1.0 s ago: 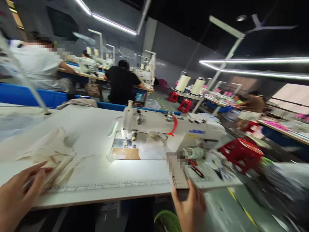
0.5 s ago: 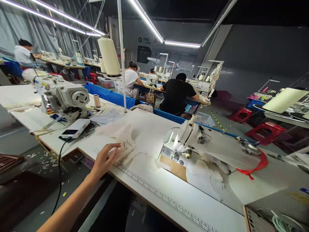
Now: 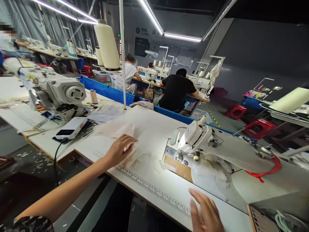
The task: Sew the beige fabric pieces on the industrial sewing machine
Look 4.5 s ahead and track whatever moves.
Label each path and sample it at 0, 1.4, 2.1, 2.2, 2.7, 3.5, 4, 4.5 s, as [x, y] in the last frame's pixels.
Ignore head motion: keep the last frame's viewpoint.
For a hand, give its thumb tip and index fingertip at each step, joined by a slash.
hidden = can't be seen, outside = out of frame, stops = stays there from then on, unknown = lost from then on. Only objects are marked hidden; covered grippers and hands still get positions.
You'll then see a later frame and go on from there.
beige fabric piece: [128, 153] [133, 140] [134, 159] [133, 159] [150, 158] [153, 161] [152, 159] [152, 157]
left hand: [132, 144]/[137, 142] [139, 135]/[142, 138] [153, 150]/[147, 155] [154, 149]/[148, 153] [173, 158]/[169, 158] [173, 160]/[169, 160] unknown
right hand: [191, 204]/[189, 192] [171, 173]/[166, 164] [176, 175]/[169, 166] [175, 174]/[168, 166] [172, 171]/[168, 166] [182, 169]/[176, 170] [179, 169]/[174, 164] [178, 171]/[174, 168]

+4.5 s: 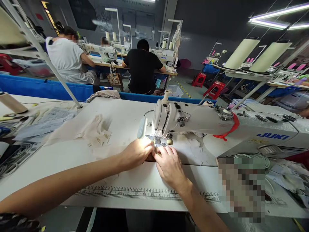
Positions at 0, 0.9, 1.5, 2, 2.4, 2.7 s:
beige fabric piece: [125, 158] [116, 155] [118, 154] [116, 152] stops
right hand: [158, 158]/[154, 156] [167, 150]/[161, 146] [167, 150]/[161, 147] [166, 140]/[166, 145] [168, 141]/[169, 147] [168, 140]/[168, 147]

